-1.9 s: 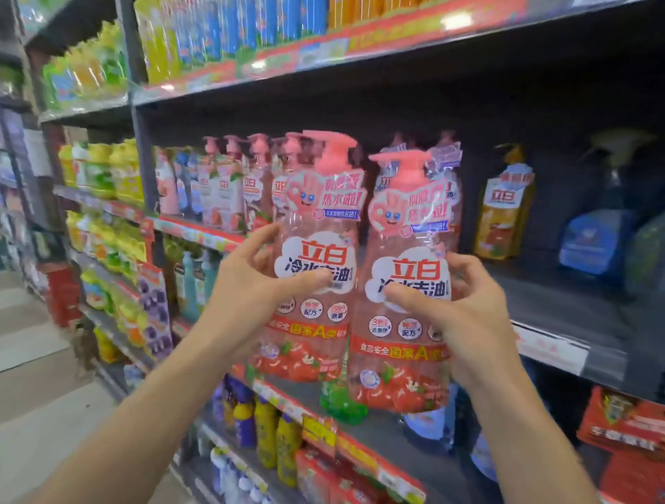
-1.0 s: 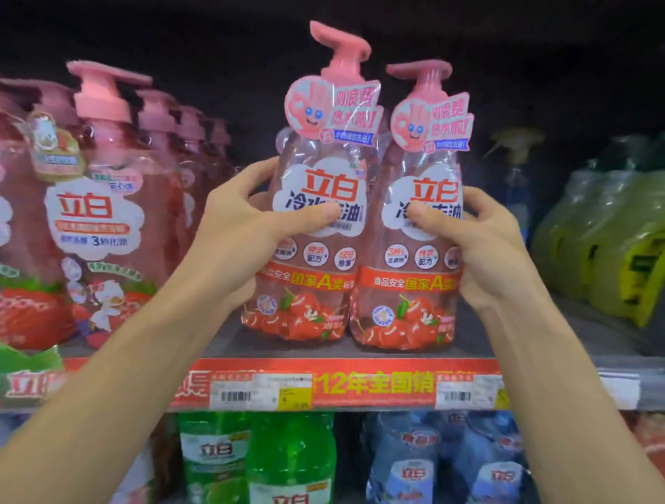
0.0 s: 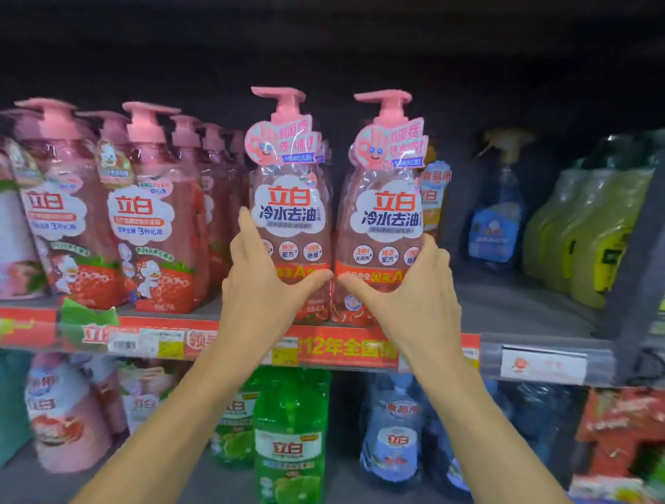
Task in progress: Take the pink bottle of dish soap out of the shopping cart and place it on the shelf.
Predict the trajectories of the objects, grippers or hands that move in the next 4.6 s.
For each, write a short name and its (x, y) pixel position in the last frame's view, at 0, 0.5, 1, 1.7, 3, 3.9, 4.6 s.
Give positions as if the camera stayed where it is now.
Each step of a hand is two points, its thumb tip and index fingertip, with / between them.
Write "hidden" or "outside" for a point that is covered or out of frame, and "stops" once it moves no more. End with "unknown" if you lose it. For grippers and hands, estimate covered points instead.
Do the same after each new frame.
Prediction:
pink dish soap pump bottle: (289, 213) (297, 208) (298, 203) (303, 215) (303, 215) (303, 215) hidden
pink dish soap pump bottle: (380, 218) (381, 219) (382, 220) (375, 217) (371, 209) (360, 250) hidden
left hand: (333, 268)/(245, 201) (332, 256)/(274, 205) (325, 246)/(264, 200) (313, 288)/(298, 292) (317, 295)/(294, 300) outside unknown
right hand: (339, 274)/(413, 233) (344, 275)/(419, 233) (349, 278)/(419, 235) (355, 276)/(410, 241) (366, 264)/(407, 269) outside unknown

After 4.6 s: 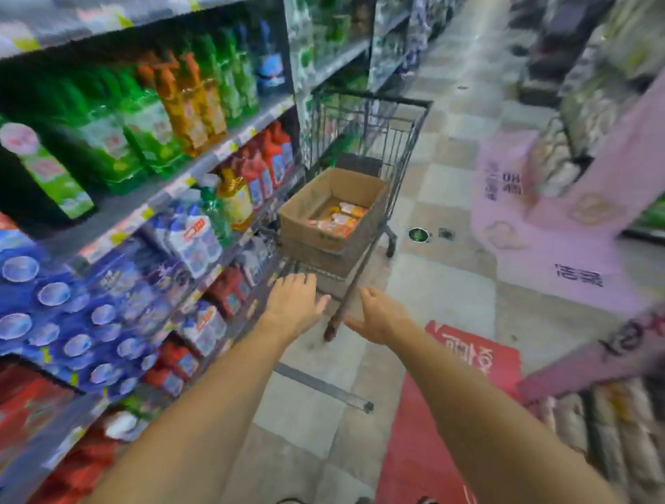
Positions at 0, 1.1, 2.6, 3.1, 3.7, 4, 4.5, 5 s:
pink dish soap pump bottle: (318, 225) (318, 225) (324, 239) (320, 191) (274, 192) (228, 233) (15, 365) outside
pink dish soap pump bottle: (335, 228) (335, 228) (337, 238) (332, 195) (270, 186) (216, 190) (26, 278) outside
left hand: (328, 294)/(309, 283) (355, 213)/(344, 214) (331, 230)/(306, 237) (332, 192)/(309, 188) (287, 170)/(244, 182) (257, 199)/(199, 209) (69, 274)/outside unknown
right hand: (343, 316)/(360, 288) (367, 222)/(371, 215) (333, 234)/(338, 242) (339, 194)/(332, 191) (290, 189)/(272, 175) (247, 193)/(202, 167) (84, 268)/outside outside

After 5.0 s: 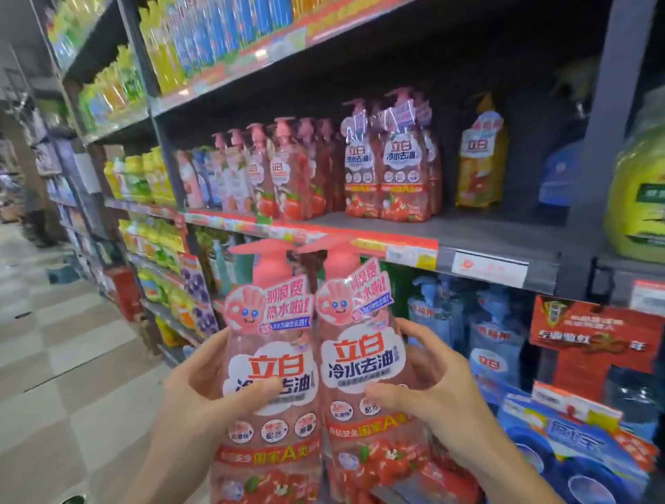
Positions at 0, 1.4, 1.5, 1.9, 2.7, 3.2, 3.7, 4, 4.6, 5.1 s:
pink dish soap pump bottle: (270, 390) (339, 170) (337, 167) (340, 168) (342, 168) (345, 167) (343, 165) (341, 165) (341, 165) hidden
pink dish soap pump bottle: (369, 376) (368, 160) (375, 163) (377, 162) (377, 167) (376, 166) (378, 164) (376, 163) (371, 161) hidden
left hand: (286, 426)/(269, 330) (336, 169)/(333, 145) (332, 163)/(330, 142) (340, 176)/(324, 152) (354, 202)/(322, 163) (355, 203)/(327, 172) (343, 222)/(334, 204) (344, 228)/(336, 210) (341, 329)/(347, 299) outside
right hand: (367, 406)/(381, 327) (358, 168)/(392, 148) (371, 171)/(400, 150) (374, 170)/(400, 150) (361, 194)/(410, 158) (365, 198)/(415, 167) (374, 208)/(416, 181) (376, 214)/(416, 191) (351, 337)/(385, 315) outside

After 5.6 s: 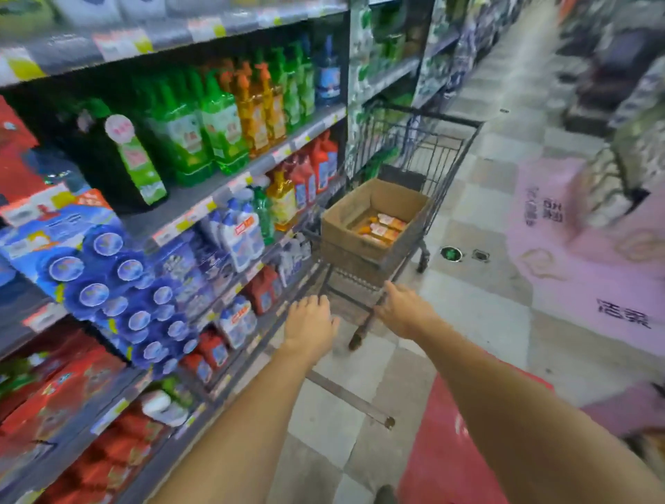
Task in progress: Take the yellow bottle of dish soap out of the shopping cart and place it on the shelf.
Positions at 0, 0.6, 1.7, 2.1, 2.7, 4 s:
yellow dish soap pump bottle: hidden (367, 245) (367, 245) (367, 245) (366, 255) (349, 195)
yellow dish soap pump bottle: (373, 239) (373, 239) (373, 239) (373, 239) (376, 247) (360, 177)
left hand: (337, 314)/(322, 300) (420, 267)/(405, 260) (392, 217)/(382, 222) (374, 231)/(366, 238) (369, 249)/(361, 258) (361, 193)/(338, 201)
right hand: (377, 304)/(386, 279) (447, 273)/(451, 260) (386, 224)/(390, 227) (377, 235)/(377, 235) (367, 245)/(374, 249) (359, 179)/(354, 176)

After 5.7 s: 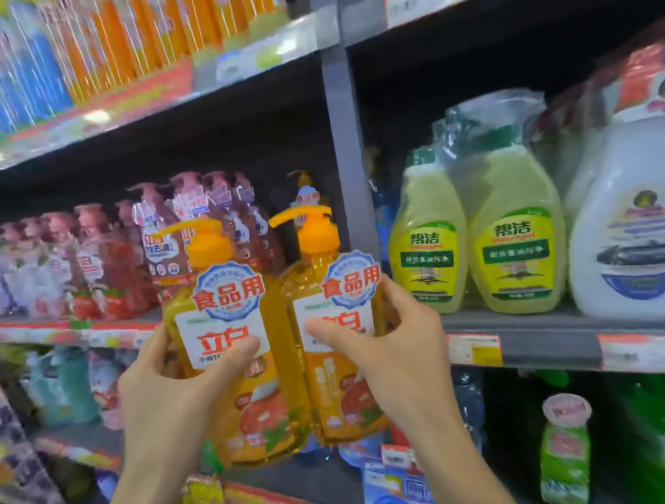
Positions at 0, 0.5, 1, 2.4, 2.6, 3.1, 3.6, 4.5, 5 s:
yellow dish soap pump bottle: (235, 353) (247, 284) (254, 245) (281, 241) (289, 234) (301, 228) (305, 226) stops
yellow dish soap pump bottle: (335, 338) (302, 278) (281, 240) (303, 246) (303, 245) (305, 245) (306, 245) (320, 238) (335, 227)

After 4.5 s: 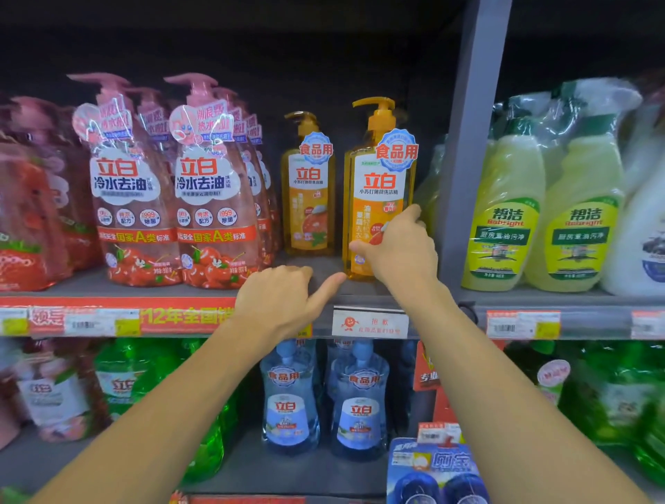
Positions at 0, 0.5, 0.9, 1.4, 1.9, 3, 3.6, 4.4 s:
yellow dish soap pump bottle: (377, 200) (369, 191) (362, 191) (357, 193) (357, 193) hidden hidden hidden
left hand: (342, 277)/(309, 288) (340, 277)/(310, 283) (336, 275)/(305, 286) (329, 277)/(313, 256) outside/(353, 454) unknown
right hand: (351, 241)/(408, 209) (348, 230)/(390, 206) (345, 231)/(385, 206) (361, 268)/(378, 268) outside/(425, 493) unknown

